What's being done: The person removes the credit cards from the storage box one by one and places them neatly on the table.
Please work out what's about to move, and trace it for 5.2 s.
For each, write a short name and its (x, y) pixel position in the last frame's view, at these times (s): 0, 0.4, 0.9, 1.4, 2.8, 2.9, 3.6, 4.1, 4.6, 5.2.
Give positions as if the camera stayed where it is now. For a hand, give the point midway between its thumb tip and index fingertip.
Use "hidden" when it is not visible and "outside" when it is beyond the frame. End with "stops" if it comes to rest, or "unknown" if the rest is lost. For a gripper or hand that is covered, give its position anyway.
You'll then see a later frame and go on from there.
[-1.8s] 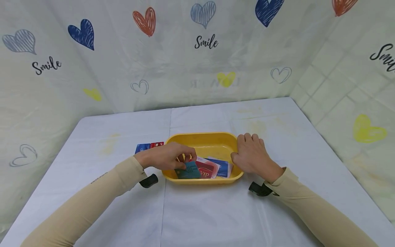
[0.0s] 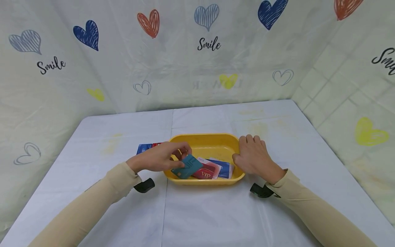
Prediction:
teal VIP card: (187, 167) (186, 166) (182, 163) (178, 161) (168, 156) (167, 156) (160, 155) (155, 152) (147, 151) (140, 151)
left hand: (192, 162) (190, 160) (187, 157) (182, 154) (169, 150) (168, 150) (161, 149) (155, 146) (148, 145) (140, 145)

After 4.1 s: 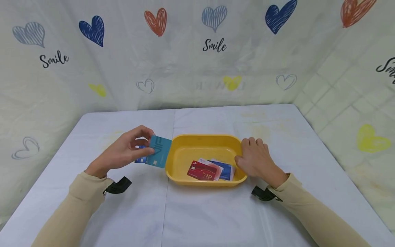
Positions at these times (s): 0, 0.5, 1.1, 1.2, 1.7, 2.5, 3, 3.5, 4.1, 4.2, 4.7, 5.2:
teal VIP card: (159, 152) (151, 150) (144, 150) (142, 150) (135, 150) (123, 150) (120, 151) (116, 152) (117, 151) (117, 151) (119, 151) (122, 151)
left hand: (159, 146) (152, 144) (144, 143) (143, 144) (135, 143) (122, 144) (118, 145) (114, 145) (117, 144) (117, 144) (119, 144) (122, 144)

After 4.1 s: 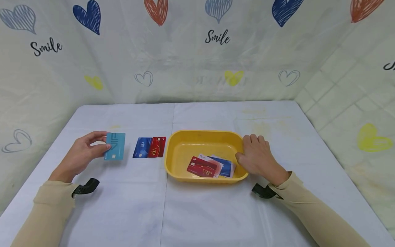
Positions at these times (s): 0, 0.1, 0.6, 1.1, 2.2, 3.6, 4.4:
teal VIP card: (115, 146) (115, 146) (117, 146) (121, 145) (125, 144) (128, 144) (129, 144)
left hand: (115, 139) (115, 139) (117, 139) (120, 139) (125, 139) (128, 140) (127, 137)

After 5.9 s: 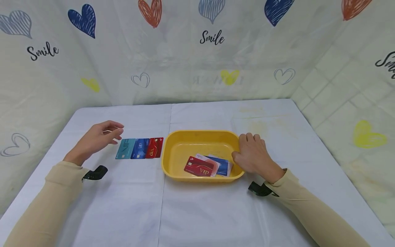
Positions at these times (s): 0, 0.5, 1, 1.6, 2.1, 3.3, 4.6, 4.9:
left hand: (128, 128) (136, 128) (147, 130) (161, 132) (169, 134) (186, 140) (206, 150) (209, 153)

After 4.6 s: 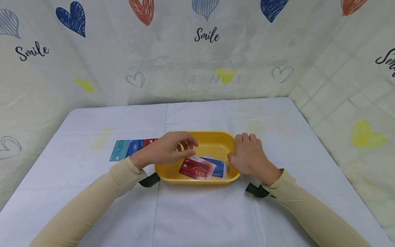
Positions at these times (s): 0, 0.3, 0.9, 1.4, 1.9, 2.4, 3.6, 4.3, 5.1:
left hand: (201, 152) (203, 155) (207, 162) (209, 168) stops

